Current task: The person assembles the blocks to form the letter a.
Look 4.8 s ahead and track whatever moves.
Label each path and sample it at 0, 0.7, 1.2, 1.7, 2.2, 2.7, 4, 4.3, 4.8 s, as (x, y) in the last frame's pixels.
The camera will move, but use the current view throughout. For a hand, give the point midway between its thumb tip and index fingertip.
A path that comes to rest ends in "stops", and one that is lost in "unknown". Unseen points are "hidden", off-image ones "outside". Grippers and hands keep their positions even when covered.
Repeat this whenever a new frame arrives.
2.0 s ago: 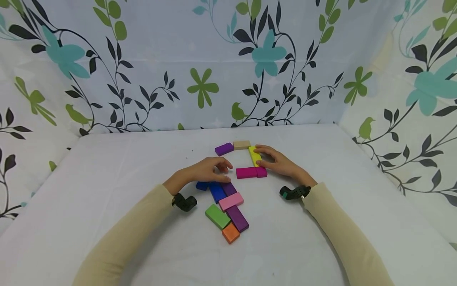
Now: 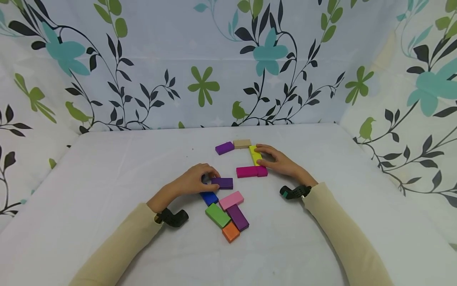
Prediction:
left hand: (215, 183) (214, 181) (215, 179) (217, 179) (217, 179) (213, 176) (191, 181) (191, 181) (191, 176)

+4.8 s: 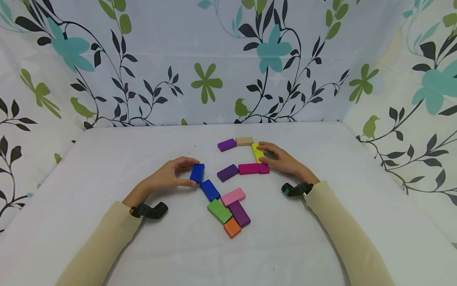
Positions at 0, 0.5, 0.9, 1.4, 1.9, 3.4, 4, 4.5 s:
blue block: (197, 173) (203, 170) (210, 172) (217, 177) (228, 190) (229, 205) (222, 193) (214, 188)
blue block: (210, 190) (210, 190) (210, 190) (210, 190) (210, 190) (210, 199) (204, 194) (197, 189)
left hand: (194, 173) (200, 171) (206, 172) (214, 177) (225, 190) (226, 205) (220, 194) (212, 188)

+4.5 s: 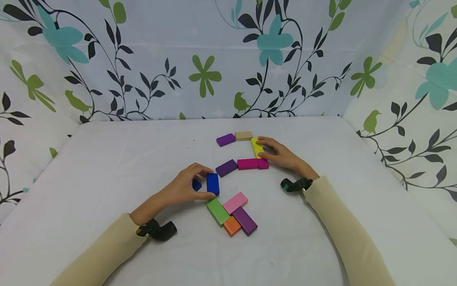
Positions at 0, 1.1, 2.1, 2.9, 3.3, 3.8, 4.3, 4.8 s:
blue block: (213, 184) (215, 188) (220, 192) stops
blue block: (196, 185) (187, 181) stops
left hand: (210, 184) (212, 187) (217, 188) (226, 205) (227, 207) (230, 205) (228, 202) (227, 203)

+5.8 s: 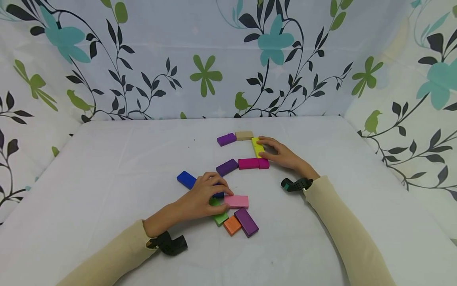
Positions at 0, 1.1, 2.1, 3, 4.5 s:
green block: (219, 212) (218, 211) (215, 217) (225, 216) (254, 195)
left hand: (227, 202) (220, 208) (215, 220) (224, 218) (252, 197)

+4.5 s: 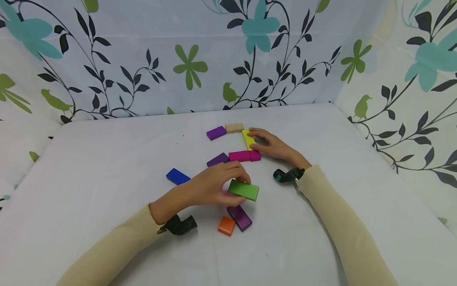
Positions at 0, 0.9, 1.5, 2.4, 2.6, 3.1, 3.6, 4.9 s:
green block: (243, 190) (254, 175) (252, 176) (249, 178) (250, 177) (252, 176) (255, 175) (261, 172)
left hand: (242, 192) (253, 177) (251, 177) (241, 180) (241, 181) (244, 179) (249, 178) (253, 176)

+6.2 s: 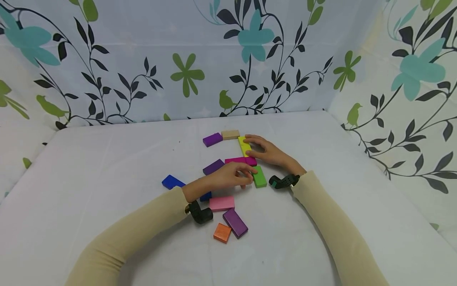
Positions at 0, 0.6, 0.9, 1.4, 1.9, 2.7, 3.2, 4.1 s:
left hand: (250, 177) (253, 180) (254, 179) (253, 178) (246, 188) (238, 213) (237, 216) (236, 221)

